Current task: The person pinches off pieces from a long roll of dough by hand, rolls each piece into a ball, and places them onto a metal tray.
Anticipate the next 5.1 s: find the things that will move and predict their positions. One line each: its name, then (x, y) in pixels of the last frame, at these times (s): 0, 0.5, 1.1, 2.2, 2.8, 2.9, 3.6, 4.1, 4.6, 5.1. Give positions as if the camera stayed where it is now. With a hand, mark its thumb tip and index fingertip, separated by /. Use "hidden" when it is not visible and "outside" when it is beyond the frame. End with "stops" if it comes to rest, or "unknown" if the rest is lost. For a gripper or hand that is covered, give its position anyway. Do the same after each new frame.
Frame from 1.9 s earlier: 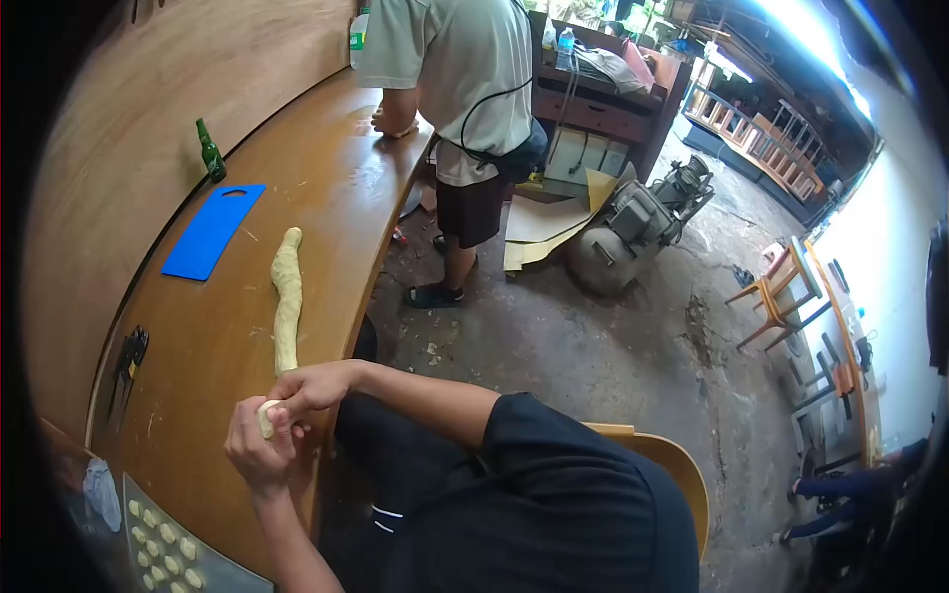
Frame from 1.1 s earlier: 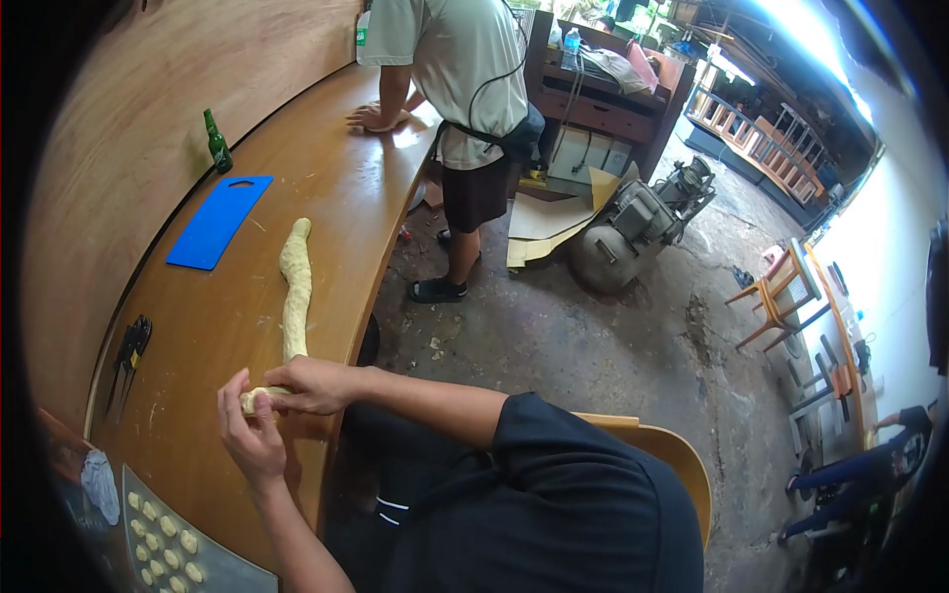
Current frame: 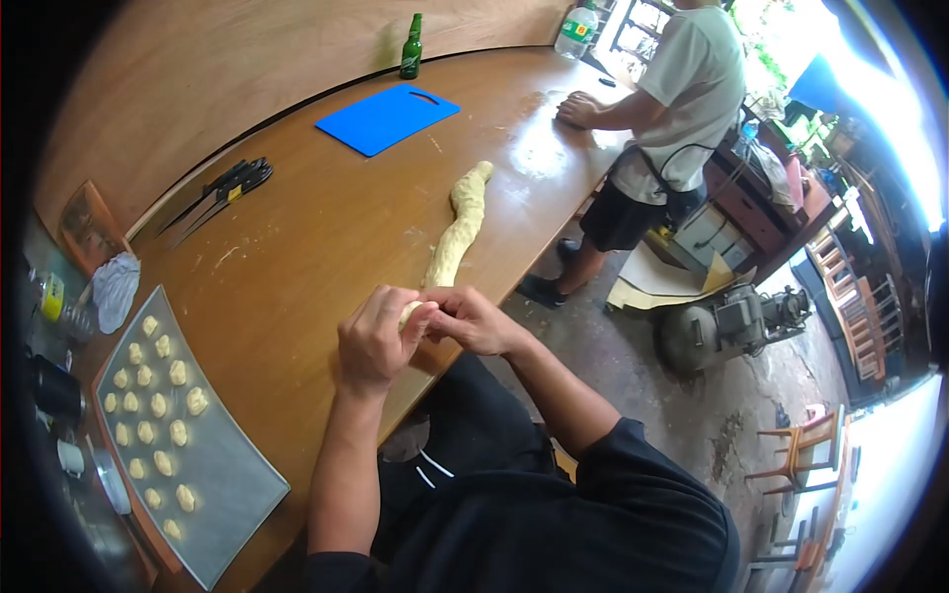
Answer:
long roll of dough: (452, 242) (451, 235) (438, 237) (447, 262) (451, 271) (452, 271) (446, 275) (427, 272) (438, 274) (436, 271)
small dough ball: hidden hidden hidden hidden hidden hidden (266, 365) (186, 461) (248, 429) (193, 495)
left hand: (433, 308)/(412, 289) (417, 297)/(399, 298) (391, 285)/(377, 296) (367, 282)/(357, 304) (351, 280)/(366, 300) (348, 283)/(357, 302) (239, 353)/(258, 328) (187, 465)/(162, 448) (222, 440)/(225, 421) (181, 496)/(168, 475)
right hand: (419, 313)/(408, 321) (411, 299)/(403, 322) (390, 304)/(386, 314) (380, 327)/(379, 306) (366, 318)/(364, 300) (366, 322)/(370, 307) (385, 318)/(390, 308) (381, 314)/(386, 315) (382, 338)/(368, 326) (399, 323)/(380, 304)

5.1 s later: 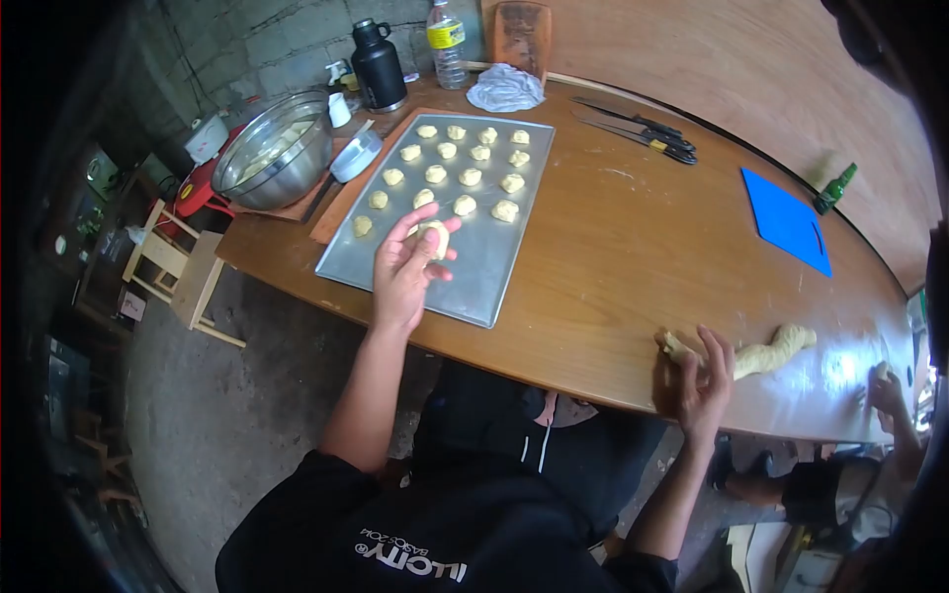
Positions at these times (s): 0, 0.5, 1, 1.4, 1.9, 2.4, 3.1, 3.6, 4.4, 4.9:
long roll of dough: (746, 359) (743, 356) (743, 355) (743, 357) (744, 355) (745, 361) (749, 360) (759, 358) (767, 364) (764, 366)
small dough ball: (433, 239) (449, 231) (459, 241) stops
left hand: (431, 227)/(438, 208) (461, 232)/(455, 225) (455, 249)/(461, 218) (457, 249)/(460, 215) (443, 248)/(454, 232) (669, 398)/(699, 360) (676, 355)/(681, 308) (686, 346)/(683, 338) (722, 363)/(734, 318) (721, 344)/(710, 335)
right hand: (689, 356)/(697, 331) (703, 356)/(706, 343) (704, 354)/(707, 343) (703, 352)/(707, 343) (705, 354)/(706, 348) (694, 368)/(696, 369) (680, 358)/(684, 348) (691, 357)/(688, 355) (709, 344)/(692, 341) (708, 355)/(693, 350)

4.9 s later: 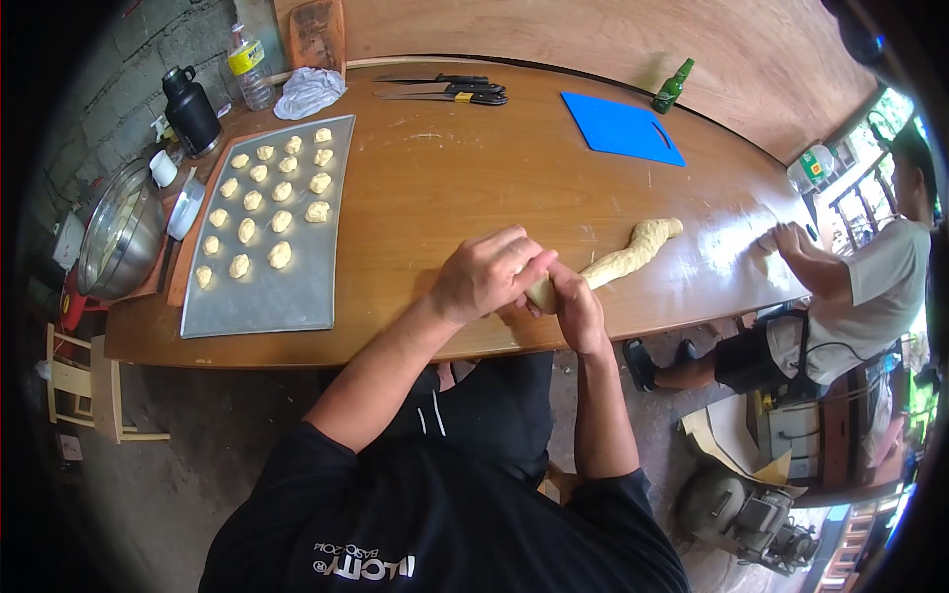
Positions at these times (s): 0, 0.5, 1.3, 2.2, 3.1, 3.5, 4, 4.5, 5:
long roll of dough: (608, 268) (598, 270) stops
small dough ball: hidden hidden hidden (377, 242) (429, 282) (421, 265) (309, 235) (316, 244) (315, 245)
left hand: (549, 263)/(534, 259) (534, 265)/(518, 251) (508, 248)/(476, 246) (364, 235)/(387, 224) (413, 292)/(428, 271) (416, 265)/(417, 248) (311, 246)/(307, 222) (312, 252)/(315, 225) (281, 246)/(280, 236)
right hand: (542, 278)/(526, 279) (516, 283)/(525, 281) (506, 294)/(519, 292) (513, 284)/(521, 264) (529, 280)/(534, 269) (534, 280)/(537, 274) (535, 279)/(538, 275) (537, 278)/(539, 276) (529, 286)/(534, 275)

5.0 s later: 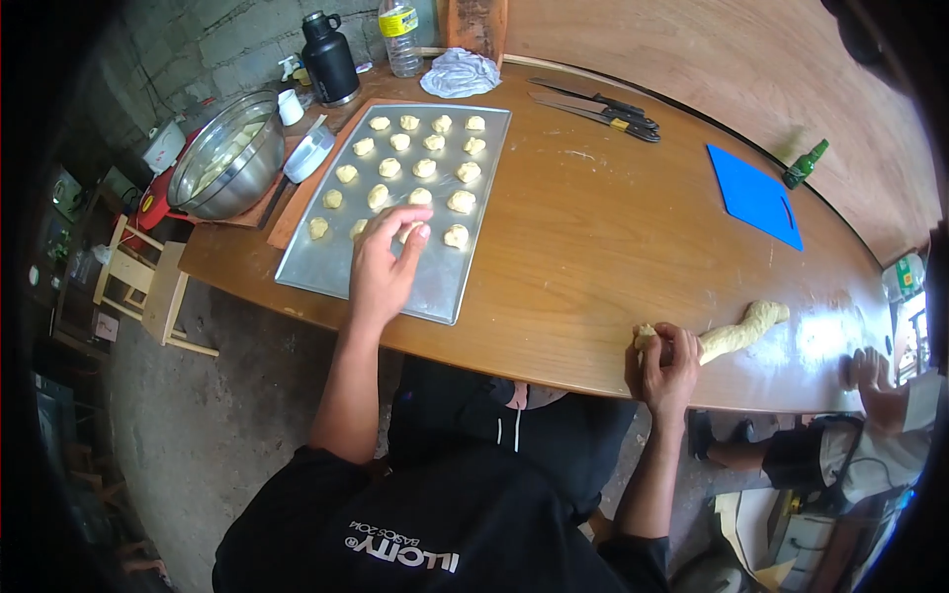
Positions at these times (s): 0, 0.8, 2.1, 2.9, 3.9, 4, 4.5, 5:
small dough ball: hidden hidden (594, 262) (538, 278) (581, 327) (604, 326) (603, 323) (587, 327)
left hand: (428, 230)/(428, 219) (632, 326)/(622, 330) (617, 247)/(583, 258) (539, 252)/(552, 252) (563, 315)/(580, 250) (571, 329)/(582, 259) (598, 346)/(604, 308) (586, 330)/(597, 312)
right hand: (655, 340)/(662, 331) (634, 341)/(638, 346) (614, 351)/(630, 355) (636, 334)/(641, 326) (575, 338)/(588, 307) (603, 322)/(605, 307) (614, 321)/(604, 314) (588, 343)/(603, 311)

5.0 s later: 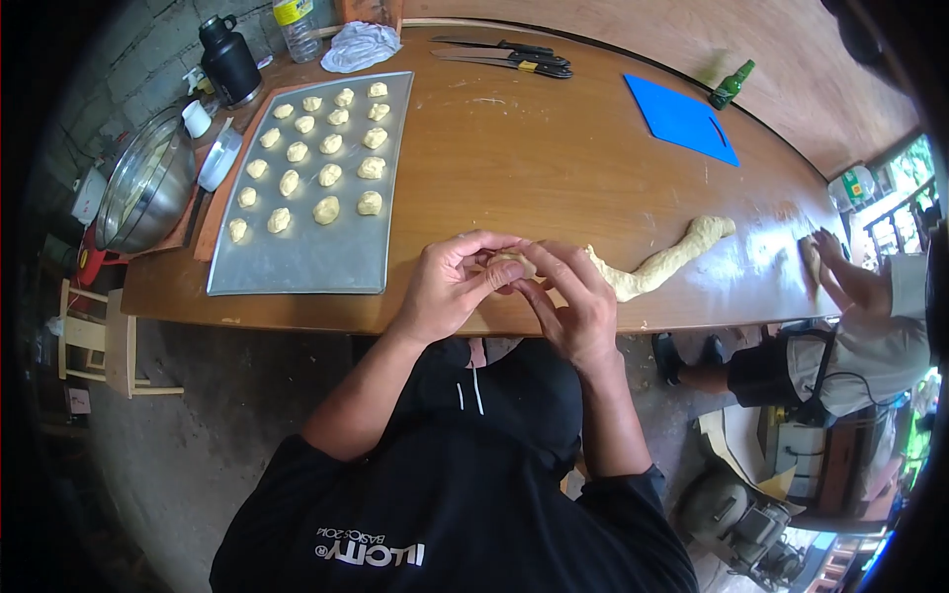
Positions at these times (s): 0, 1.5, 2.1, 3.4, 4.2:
small dough ball: (515, 264) (480, 232) (498, 256) (458, 268) (454, 257)
left hand: (515, 267)/(524, 247) (474, 243)/(484, 223) (475, 253)/(488, 250) (455, 251)/(472, 239) (457, 267)/(461, 251)
right hand: (521, 281)/(527, 243) (596, 290)/(606, 272) (597, 290)/(601, 267) (592, 268)/(600, 254) (553, 302)/(560, 287)

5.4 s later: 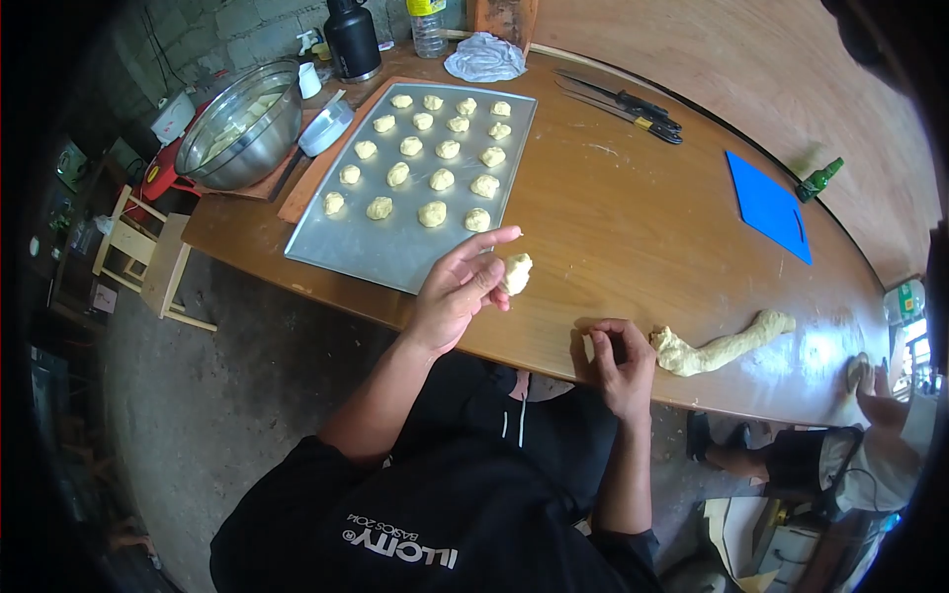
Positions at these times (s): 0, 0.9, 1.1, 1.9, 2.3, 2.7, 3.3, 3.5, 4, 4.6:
small dough ball: (515, 274) (443, 264) (423, 250) (304, 230) (311, 244) (314, 240) (326, 247) stops
left hand: (497, 257)/(521, 243) (434, 248)/(451, 252) (404, 232)/(432, 241) (305, 227)/(311, 215) (312, 231)/(304, 216) (314, 243)/(307, 231) (586, 344)/(603, 307) (663, 356)/(677, 322) (664, 333)/(670, 321) (635, 327)/(621, 314)
right hand: (597, 332)/(599, 329) (601, 331)/(596, 337) (601, 333)/(597, 336) (602, 334)/(597, 337) (603, 334)/(598, 336) (602, 332)/(599, 336) (653, 356)/(680, 327) (665, 362)/(686, 337) (662, 350)/(676, 333) (616, 358)/(639, 336)

